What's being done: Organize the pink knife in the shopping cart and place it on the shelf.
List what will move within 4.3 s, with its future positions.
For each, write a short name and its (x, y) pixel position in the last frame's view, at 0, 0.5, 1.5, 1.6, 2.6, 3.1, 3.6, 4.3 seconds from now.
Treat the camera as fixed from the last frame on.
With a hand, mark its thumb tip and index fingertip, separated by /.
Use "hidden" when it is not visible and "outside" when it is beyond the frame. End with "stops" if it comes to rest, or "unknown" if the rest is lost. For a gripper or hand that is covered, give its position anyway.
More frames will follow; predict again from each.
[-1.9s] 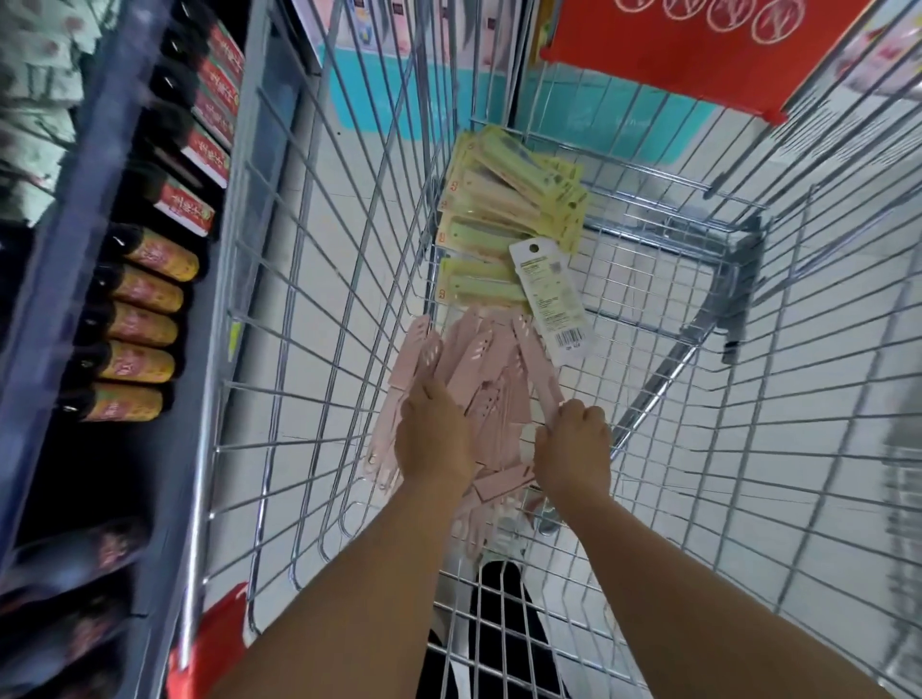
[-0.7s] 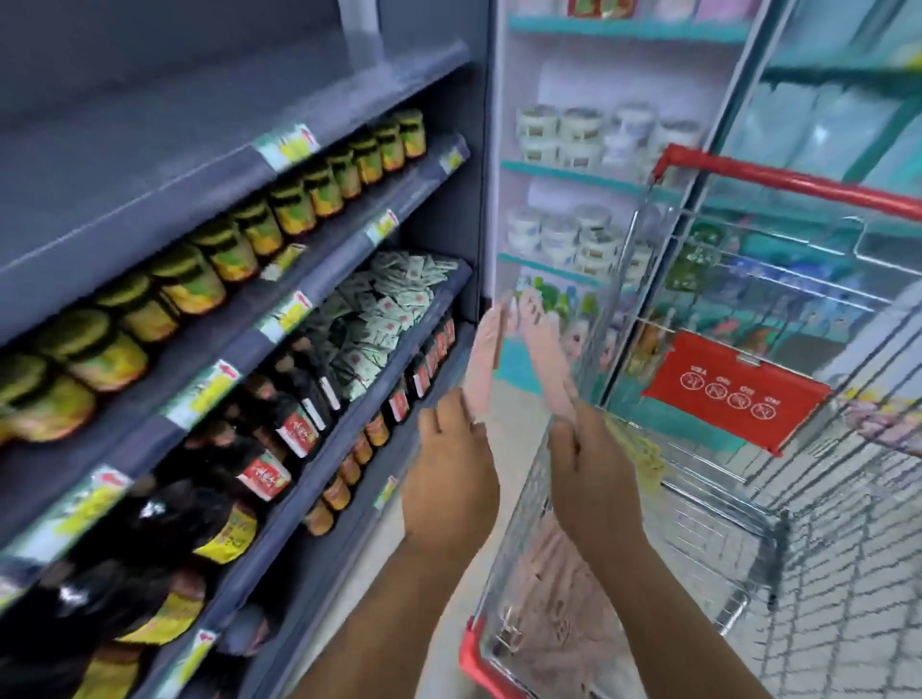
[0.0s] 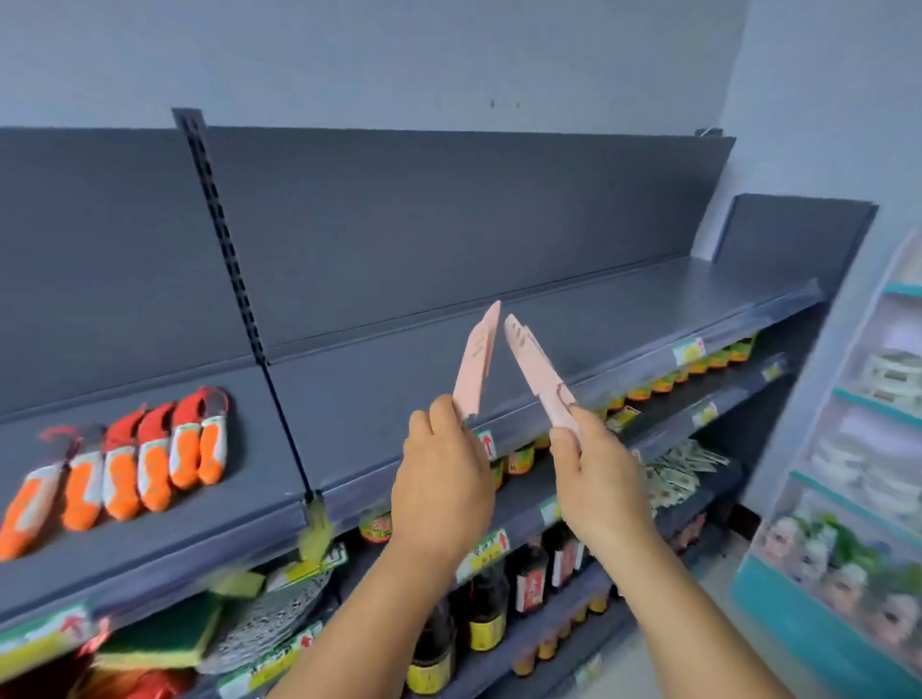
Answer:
bunch of pink knives: (473, 375) (381, 361) (381, 357) (378, 369) stops
bunch of pink knives: (540, 375) (434, 343) (426, 358) (442, 369) stops
left hand: (461, 417)/(458, 414) (376, 402)/(369, 378) (421, 361)/(398, 335) (437, 367)/(414, 336) outside outside outside outside
right hand: (563, 421)/(561, 396) (456, 352)/(456, 325) (449, 350)/(452, 328) (465, 353)/(468, 329) outside outside outside outside

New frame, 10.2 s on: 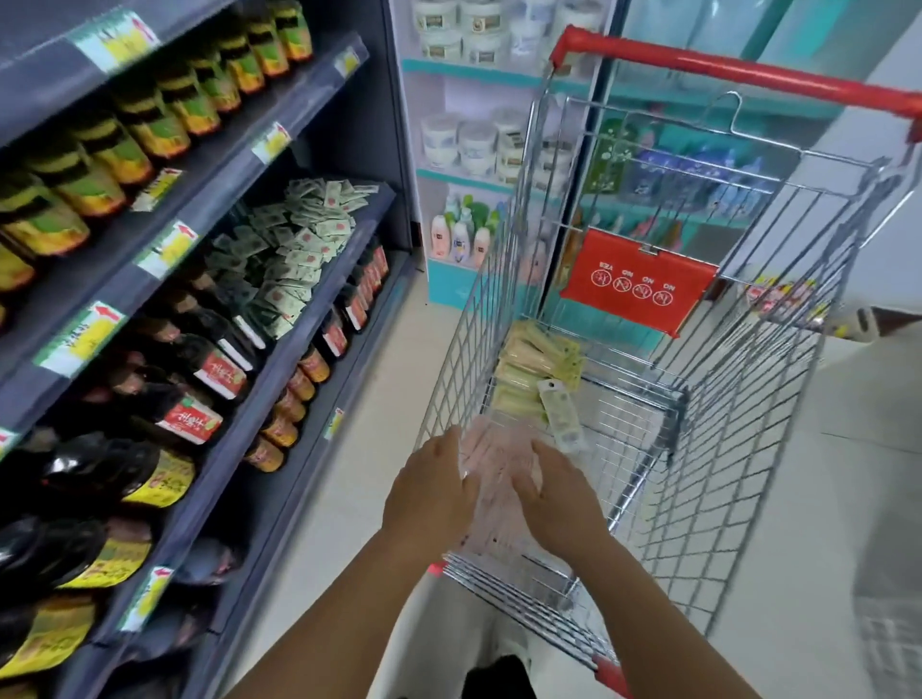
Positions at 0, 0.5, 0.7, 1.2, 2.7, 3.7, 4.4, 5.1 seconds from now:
bunch of pink knives: hidden hidden hidden (488, 463) (498, 354) outside outside outside
bunch of pink knives: hidden hidden hidden (523, 474) (557, 349) outside outside outside
left hand: (477, 462)/(456, 414) (494, 485)/(476, 441) (490, 520)/(483, 466) (492, 507)/(489, 461) (490, 393)/(490, 379) outside outside outside
right hand: (514, 463)/(528, 438) (522, 482)/(544, 448) (510, 510)/(537, 469) (514, 509)/(532, 470) (560, 392)/(557, 387) outside outside outside

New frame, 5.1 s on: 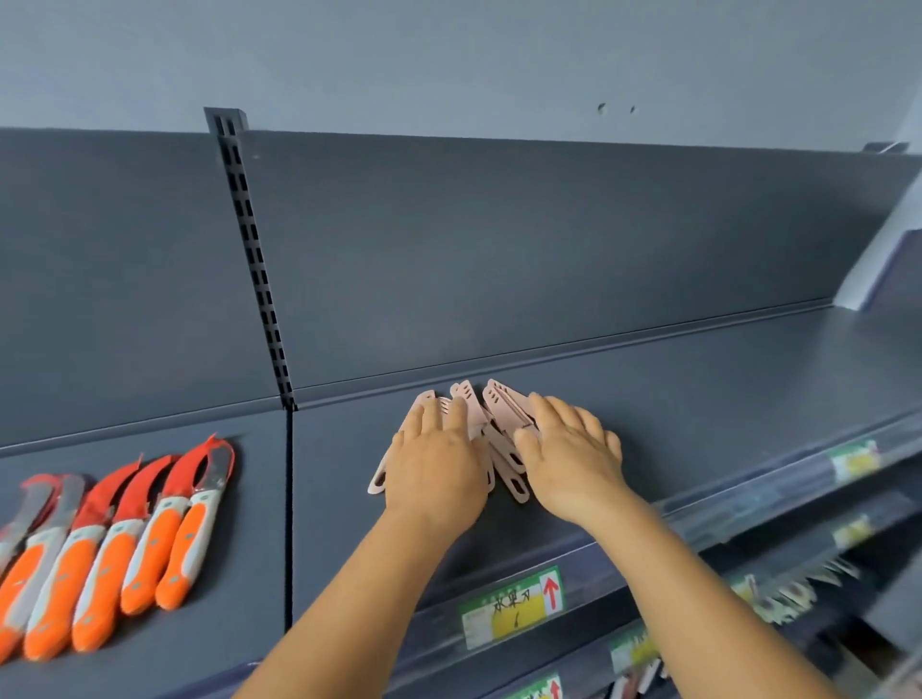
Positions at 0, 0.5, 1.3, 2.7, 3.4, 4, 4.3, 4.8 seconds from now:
bunch of pink knives: (464, 408) (435, 475) hidden hidden hidden hidden hidden hidden
bunch of pink knives: (510, 409) (511, 466) hidden hidden hidden hidden hidden hidden
left hand: (475, 429)/(454, 381) (605, 694)/(586, 591) outside outside outside outside outside outside
right hand: (524, 421)/(533, 383) (647, 677)/(687, 600) outside outside outside outside outside outside

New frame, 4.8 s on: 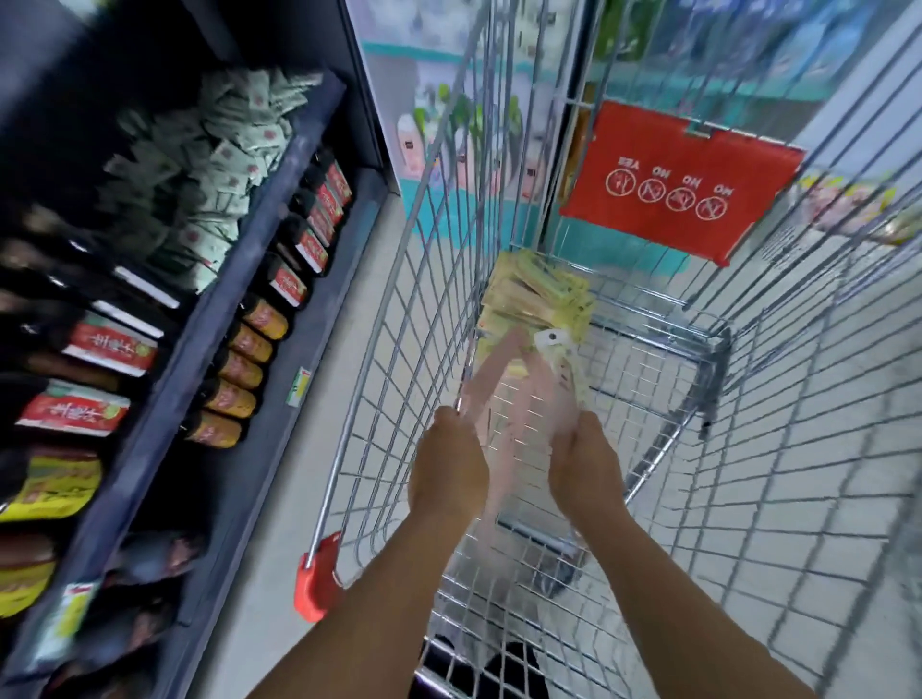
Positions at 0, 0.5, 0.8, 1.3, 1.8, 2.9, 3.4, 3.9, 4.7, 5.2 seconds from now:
bunch of pink knives: (487, 380) (159, 27) hidden hidden hidden hidden hidden hidden hidden hidden
bunch of pink knives: (553, 392) outside hidden hidden hidden outside outside hidden hidden hidden
left hand: (454, 420)/(459, 425) (188, 169)/(186, 231) unknown
right hand: (567, 422)/(560, 429) (412, 137)/(404, 173) unknown

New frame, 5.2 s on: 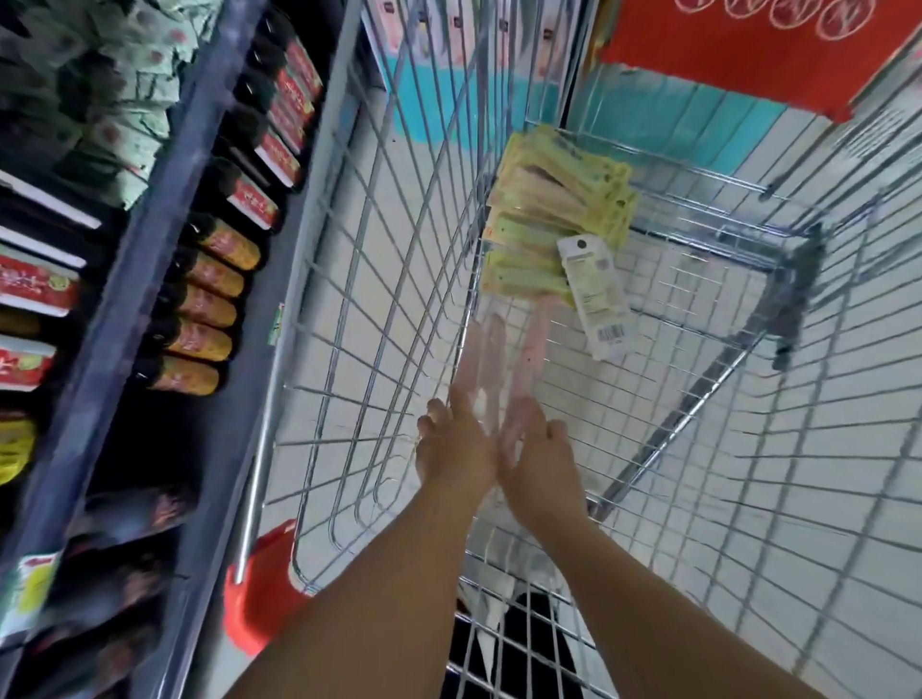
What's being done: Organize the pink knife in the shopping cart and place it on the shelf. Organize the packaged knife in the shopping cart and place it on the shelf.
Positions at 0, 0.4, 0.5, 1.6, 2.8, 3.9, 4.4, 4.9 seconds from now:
bunch of pink knives: (478, 372) (478, 359) (470, 357) (406, 94) hidden hidden hidden hidden
bunch of pink knives: (527, 372) (538, 358) (538, 349) (618, 58) hidden hidden hidden hidden
left hand: (501, 428)/(458, 389) (466, 424)/(437, 394) (466, 430)/(437, 399) (391, 295)/(389, 243) unknown
right hand: (507, 438)/(525, 400) (543, 418)/(545, 405) (535, 395)/(543, 388) (640, 196)/(600, 237) unknown

